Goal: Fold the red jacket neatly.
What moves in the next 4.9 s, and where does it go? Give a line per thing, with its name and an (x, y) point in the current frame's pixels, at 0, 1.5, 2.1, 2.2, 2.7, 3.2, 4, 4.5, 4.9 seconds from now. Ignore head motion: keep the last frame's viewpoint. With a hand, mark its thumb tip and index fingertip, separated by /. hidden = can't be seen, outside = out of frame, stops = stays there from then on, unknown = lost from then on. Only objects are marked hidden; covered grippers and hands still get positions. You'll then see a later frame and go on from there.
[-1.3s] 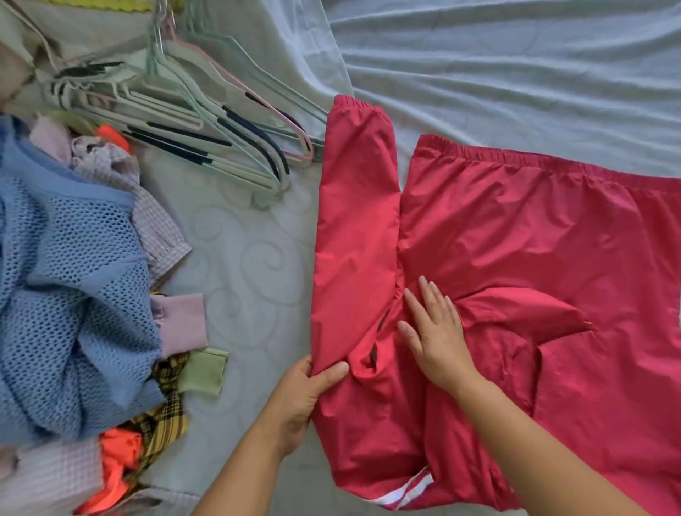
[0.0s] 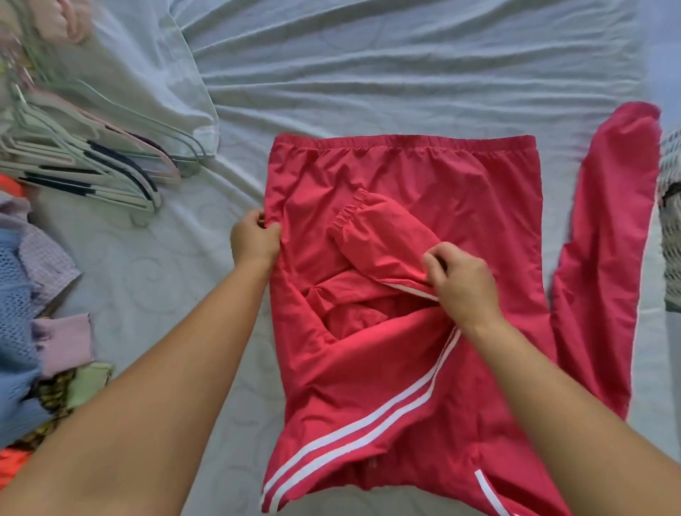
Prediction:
red jacket with white stripes: (415, 309) hidden hidden hidden (423, 312) (428, 310) (435, 312) stops

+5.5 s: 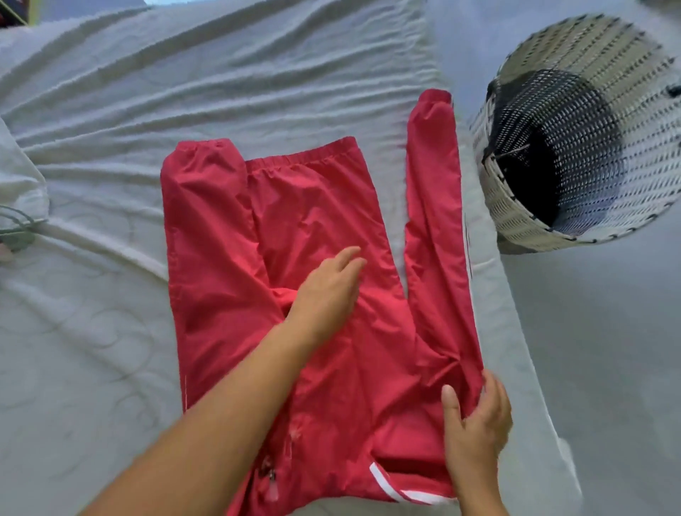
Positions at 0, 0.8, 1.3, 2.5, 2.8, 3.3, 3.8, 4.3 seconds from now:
red jacket with white stripes: (314, 325) (267, 331) (263, 334) (246, 325) (248, 330) (248, 327) stops
left hand: (352, 280)/(358, 263) (201, 246)/(226, 220) (303, 382)/(293, 374) (231, 387)/(219, 385) (217, 377)/(211, 382) (223, 380)/(216, 382) (233, 374)/(223, 379) (307, 445)/(282, 383)
right hand: (444, 376)/(478, 371) (275, 479)/(278, 484) (370, 261)/(423, 250) (241, 507)/(284, 476) outside outside outside (255, 400)/(248, 360)

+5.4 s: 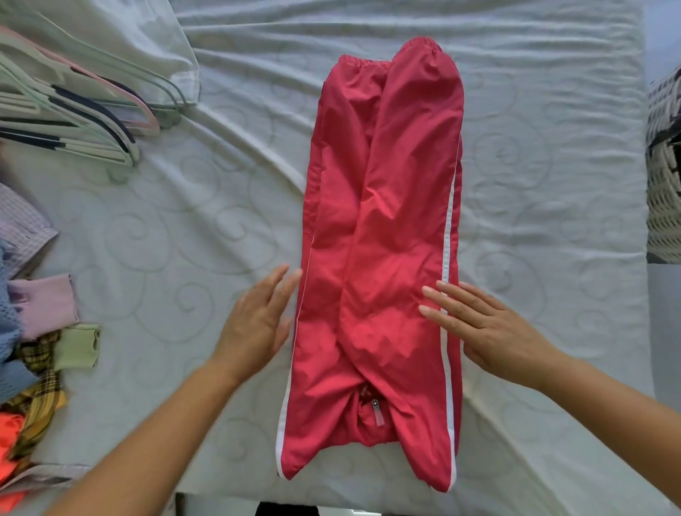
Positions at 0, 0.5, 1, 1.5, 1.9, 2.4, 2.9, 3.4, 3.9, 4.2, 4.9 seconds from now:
red jacket with white stripes: (380, 261) (380, 261) (380, 259) (392, 271) (397, 145) (399, 183) (395, 190) (384, 202) (537, 114) (524, 120) (528, 122)
left hand: (283, 311)/(302, 270) (302, 297)/(348, 289) (348, 319)/(308, 257) (344, 301)/(356, 302) (310, 119)/(345, 152) (316, 196)/(320, 200) (331, 146)/(333, 142) (340, 184)/(310, 198) (508, 83)/(464, 71) (473, 127)/(468, 138) (466, 168)/(467, 169)
right hand: (465, 331)/(420, 298) (442, 346)/(422, 306) (426, 318)/(444, 264) (473, 297)/(443, 295) (475, 155)/(446, 162) (456, 193)/(460, 195) (458, 135)/(453, 137) (448, 194)/(446, 200) (644, 79)/(636, 93) (623, 123)/(617, 121) (644, 149)/(616, 167)

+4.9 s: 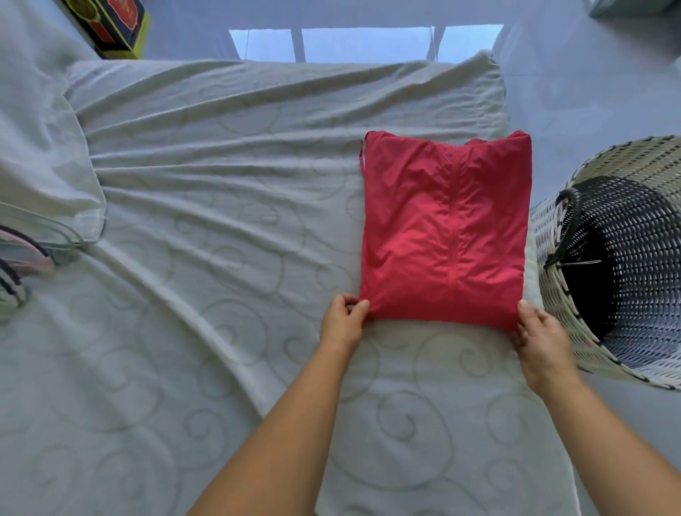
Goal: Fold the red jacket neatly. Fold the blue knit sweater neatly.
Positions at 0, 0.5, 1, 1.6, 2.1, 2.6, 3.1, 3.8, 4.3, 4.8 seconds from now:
red jacket with white stripes: (445, 231) (461, 230) stops
left hand: (364, 300)/(364, 302) (174, 430)/(172, 431) outside outside outside outside unknown
right hand: (519, 290)/(506, 296) (328, 418)/(323, 418) (59, 443)/(48, 455) outside outside unknown

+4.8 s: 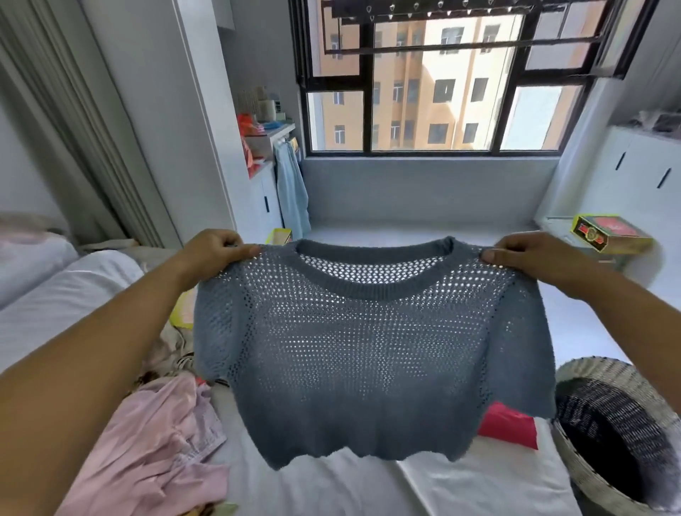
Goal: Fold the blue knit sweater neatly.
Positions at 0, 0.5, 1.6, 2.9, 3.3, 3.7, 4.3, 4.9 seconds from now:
blue knit sweater: (370, 351) (374, 294) (368, 504) (383, 500) (386, 496) (382, 510) (378, 494) (360, 494)
left hand: (262, 248)/(238, 258) (282, 232)/(263, 246) outside (335, 456)/(330, 445) (345, 492)/(345, 490) outside outside outside
right hand: (476, 253)/(485, 266) (460, 232)/(470, 244) outside outside outside outside (444, 470)/(454, 483) (384, 460)/(386, 451)

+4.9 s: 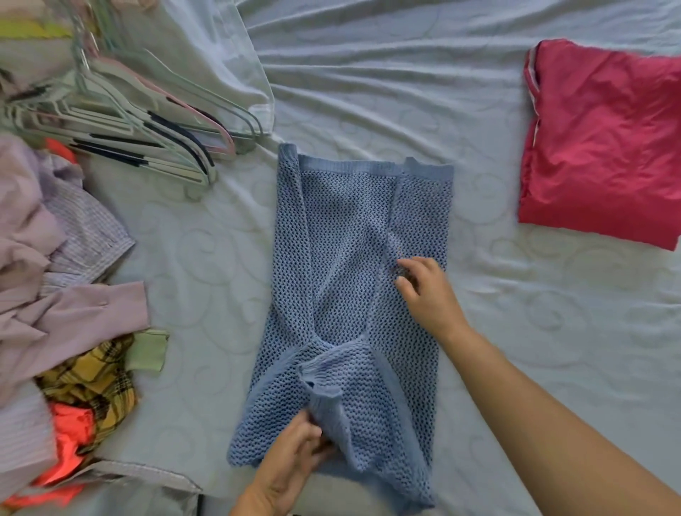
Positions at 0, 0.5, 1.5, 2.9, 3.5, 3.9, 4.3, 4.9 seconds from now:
blue knit sweater: (354, 319) (356, 318) (343, 311) (341, 314) (364, 320) (363, 321) (366, 327) (380, 242)
left hand: (333, 421)/(335, 391) (299, 395)/(305, 385) (216, 240)/(209, 234) (275, 230)/(274, 206) (295, 386)/(269, 372) (270, 429)/(263, 431) (287, 395)/(284, 390) (317, 259)/(301, 260)
right hand: (396, 274)/(400, 257) (354, 430)/(338, 405) (318, 411)/(313, 401) (244, 404)/(260, 395) (387, 436)/(390, 430) (408, 456)/(415, 445) (417, 421)/(412, 416) (421, 279)/(431, 285)

